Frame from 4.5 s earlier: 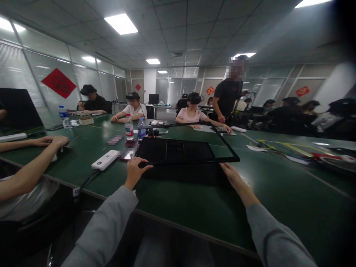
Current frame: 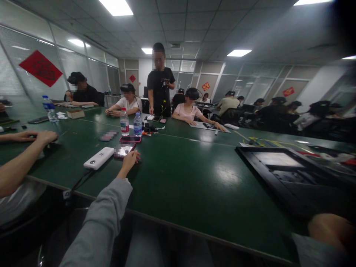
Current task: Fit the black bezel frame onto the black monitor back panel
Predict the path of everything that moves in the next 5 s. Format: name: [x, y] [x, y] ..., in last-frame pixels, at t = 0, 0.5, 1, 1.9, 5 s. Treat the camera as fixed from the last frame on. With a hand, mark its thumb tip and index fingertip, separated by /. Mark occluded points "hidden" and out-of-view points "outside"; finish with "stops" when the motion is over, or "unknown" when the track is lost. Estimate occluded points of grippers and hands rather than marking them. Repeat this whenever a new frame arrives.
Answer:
black bezel frame: hidden hidden hidden [182, 160] [194, 132]
black monitor back panel: hidden [296, 178] [296, 178] [296, 178] [188, 157]
left hand: [173, 150]/[175, 154] [173, 150]/[175, 154] [176, 147]/[174, 146] [175, 158]/[181, 154] [186, 155]/[182, 155]

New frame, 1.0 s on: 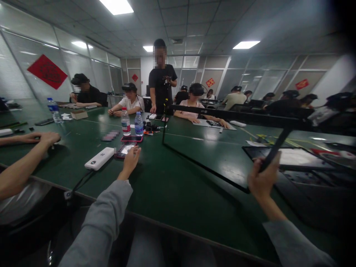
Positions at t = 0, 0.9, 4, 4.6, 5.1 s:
black bezel frame: hidden [183, 160] [194, 131] [186, 146] [181, 145]
black monitor back panel: [306, 180] [306, 180] [189, 157] [180, 150] [181, 146]
left hand: [176, 148]/[175, 146] [176, 158]/[182, 154] [186, 155]/[182, 155] [188, 158]/[182, 157] [189, 161]/[184, 159]

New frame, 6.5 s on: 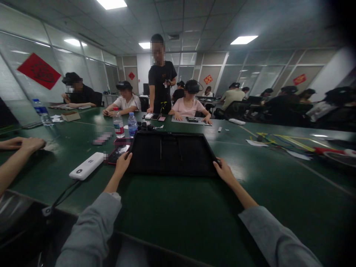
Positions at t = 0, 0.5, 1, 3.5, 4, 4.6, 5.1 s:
black bezel frame: [171, 153] [174, 160] [175, 161] hidden hidden [219, 141] [183, 148]
black monitor back panel: [171, 154] [174, 161] [175, 162] hidden [296, 171] stops
left hand: [167, 153]/[166, 151] [168, 153]/[167, 153] [168, 153]/[167, 153] [168, 154]/[170, 155] [168, 154]/[171, 156] [168, 152]/[170, 153] [173, 156]/[173, 152]

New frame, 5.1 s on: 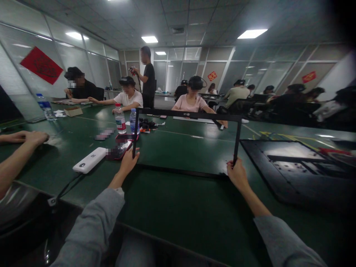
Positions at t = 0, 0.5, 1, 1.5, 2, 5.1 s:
black bezel frame: [185, 143] [180, 154] [179, 154] [180, 154] [180, 158] [192, 135]
black monitor back panel: [298, 170] [298, 170] [298, 170] [298, 170] [298, 170] [231, 155]
left hand: [175, 151]/[175, 148] [175, 155]/[176, 154] [175, 155]/[174, 153] [175, 156]/[174, 152] [175, 156]/[174, 152] [186, 154]/[182, 153]
right hand: [267, 163]/[269, 156] [262, 166]/[262, 168] [263, 167]/[263, 166] [263, 167]/[263, 166] [263, 168]/[263, 165] [293, 176]/[317, 170]

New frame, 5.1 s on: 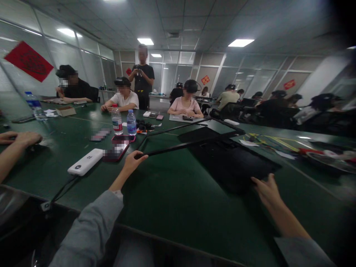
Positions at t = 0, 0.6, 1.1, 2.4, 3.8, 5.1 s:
black bezel frame: [190, 136] [187, 137] [189, 147] [176, 150] [176, 152] [176, 154]
black monitor back panel: [228, 156] [184, 155] [185, 151] [176, 151] [177, 152] [178, 154]
left hand: [184, 155]/[180, 154] [185, 156]/[179, 153] [191, 162]/[186, 157] [171, 152]/[168, 150] [181, 156]/[180, 149] [170, 151]/[168, 150]
right hand: [284, 175]/[305, 169] [262, 161]/[263, 160] [268, 160]/[268, 157] [254, 161]/[253, 158] [244, 164]/[239, 160] [256, 163]/[256, 161]

